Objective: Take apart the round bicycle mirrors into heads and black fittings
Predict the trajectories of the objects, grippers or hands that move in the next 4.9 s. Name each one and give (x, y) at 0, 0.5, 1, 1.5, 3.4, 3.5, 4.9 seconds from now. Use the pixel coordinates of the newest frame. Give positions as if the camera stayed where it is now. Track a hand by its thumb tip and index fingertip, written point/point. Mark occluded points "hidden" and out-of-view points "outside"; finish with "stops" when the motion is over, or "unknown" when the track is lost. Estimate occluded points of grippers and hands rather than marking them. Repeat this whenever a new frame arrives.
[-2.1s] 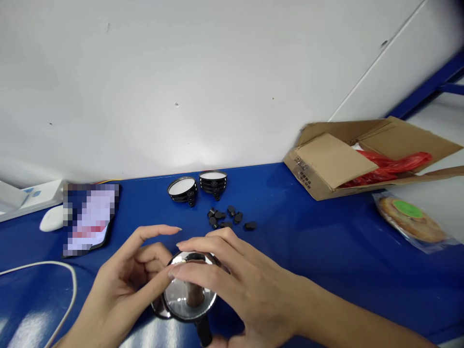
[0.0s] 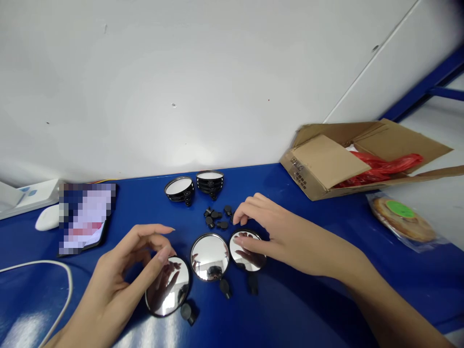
round black-rimmed mirror head: (178, 187) (178, 187) (178, 187) (179, 186) (189, 252) (194, 243) (164, 247)
left hand: (165, 249)/(167, 233) (168, 248)/(170, 224) (168, 229)/(175, 196) (171, 228)/(179, 199) (160, 292)/(189, 273) unknown
right hand: (235, 236)/(240, 231) (228, 223)/(230, 227) (227, 221)/(228, 229) (227, 218)/(230, 227) (194, 249)/(216, 264) (198, 241)/(221, 258) (208, 228)/(198, 231)

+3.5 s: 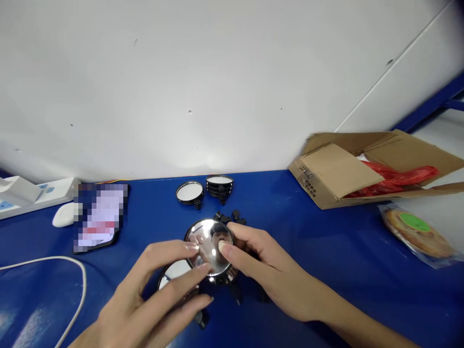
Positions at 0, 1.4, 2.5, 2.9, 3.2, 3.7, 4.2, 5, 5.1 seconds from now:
round black-rimmed mirror head: (210, 247) (179, 250) (177, 248) (178, 253) (182, 255) (184, 265) (184, 249) stops
right hand: (215, 246)/(235, 264) (223, 233)/(211, 235) (210, 259)/(205, 246) (210, 264)/(207, 252) (210, 269)/(207, 254) (212, 266)/(207, 251) (206, 263)/(204, 252) (213, 259)/(208, 254) (213, 260)/(208, 253)

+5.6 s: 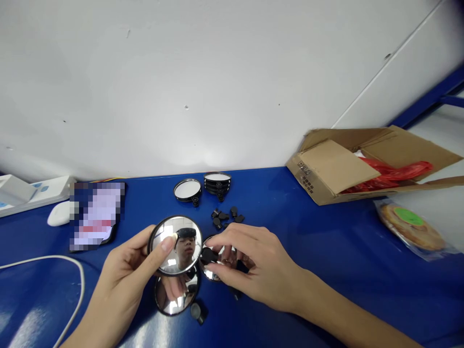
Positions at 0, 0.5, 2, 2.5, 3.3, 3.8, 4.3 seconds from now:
round black-rimmed mirror head: (176, 246) (180, 246) (181, 259) (182, 267) (189, 277) (194, 281) (194, 281)
small black plastic fitting: (210, 256) (214, 257) (212, 277) (211, 290) (212, 306) (213, 317) (212, 313)
left hand: (178, 239)/(179, 262) (182, 243)/(182, 265) (190, 251)/(179, 266) (188, 257)/(184, 269) (195, 269)/(198, 260) (197, 267)/(204, 264) (196, 267)/(200, 268)
right hand: (206, 265)/(209, 255) (212, 262)/(215, 259) (208, 290)/(195, 250) (210, 302)/(188, 254) (206, 322)/(183, 260) (207, 329)/(183, 265) (205, 318)/(179, 263)

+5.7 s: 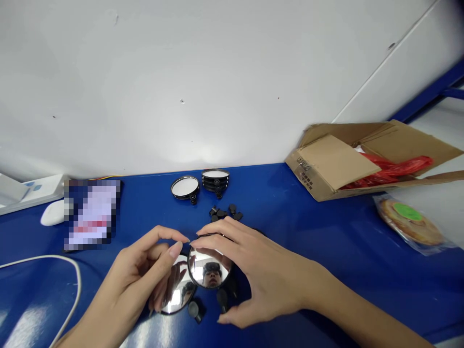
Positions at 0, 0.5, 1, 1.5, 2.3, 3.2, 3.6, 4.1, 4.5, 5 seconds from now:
round black-rimmed mirror head: (185, 186) (185, 186) (185, 186) (185, 186) (187, 185) (181, 211) (178, 227) (180, 226) (178, 236) (179, 239)
small black plastic fitting: (223, 301) (231, 292) (230, 293) (230, 289) stops
left hand: (179, 243)/(184, 242) (179, 244)/(187, 245) (180, 244)/(187, 245) (181, 244)/(184, 244) (179, 225)/(187, 198) unknown
right hand: (223, 323)/(191, 250) (230, 322)/(198, 247) (231, 323)/(199, 252) (225, 321)/(198, 248) (226, 229)/(217, 224) (224, 225)/(227, 227) (228, 215)/(230, 222) (228, 216)/(228, 222) (227, 218)/(227, 223) (226, 221)/(227, 226)

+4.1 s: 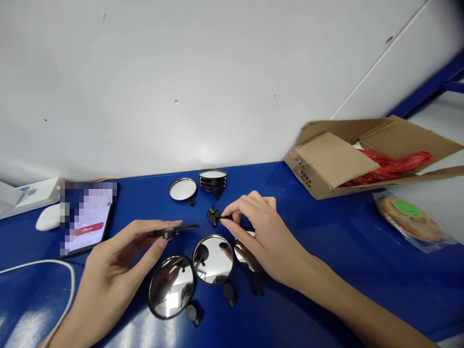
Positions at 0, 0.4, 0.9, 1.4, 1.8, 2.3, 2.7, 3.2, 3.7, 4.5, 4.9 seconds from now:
round black-rimmed mirror head: (175, 229) (174, 240) (176, 242) (168, 229) (166, 223) (172, 231) (169, 242) (169, 245) (167, 246) (171, 252) (174, 253)
small black plastic fitting: hidden hidden hidden hidden (227, 219) (228, 221) (226, 225) (226, 227) (225, 229) (225, 235) (225, 236)
left hand: (163, 237)/(173, 228) (175, 238)/(172, 228) (174, 238)/(170, 216) (168, 225)/(171, 216) (160, 219)/(161, 222) (169, 235)/(166, 223) (179, 244)/(178, 232) (182, 246)/(175, 242) (181, 248)/(171, 249) (188, 250)/(179, 253) (191, 252)/(180, 258)
right hand: (225, 217)/(225, 224) (224, 219)/(224, 225) (223, 223)/(224, 228) (229, 217)/(219, 220) (228, 219)/(222, 220) (223, 222)/(225, 222) (221, 226)/(221, 225) (220, 231)/(218, 232) (219, 234)/(217, 234) (215, 239)/(219, 242) (216, 238)/(219, 244)

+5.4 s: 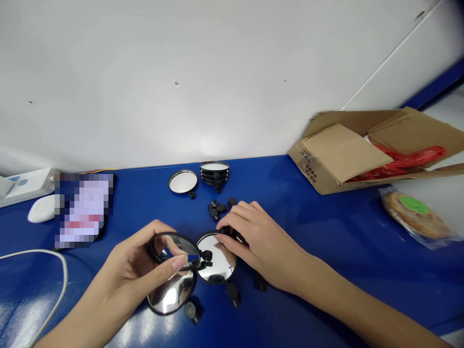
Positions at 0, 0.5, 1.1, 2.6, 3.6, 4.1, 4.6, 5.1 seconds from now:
small black plastic fitting: (227, 230) (227, 231) (227, 232) (229, 225) (218, 240) (219, 241) (218, 244) (217, 245)
left hand: (192, 248)/(181, 253) (193, 249)/(180, 254) (195, 251)/(184, 257) (184, 250)/(174, 258) (183, 254)/(185, 244) (186, 254)/(185, 245) (192, 254)/(190, 246) (193, 254)/(192, 246)
right hand: (217, 232)/(221, 239) (218, 233)/(222, 240) (219, 235)/(224, 241) (220, 230)/(216, 229) (209, 246)/(208, 244) (208, 248)/(206, 247) (207, 251)/(205, 250) (204, 252)/(205, 252)

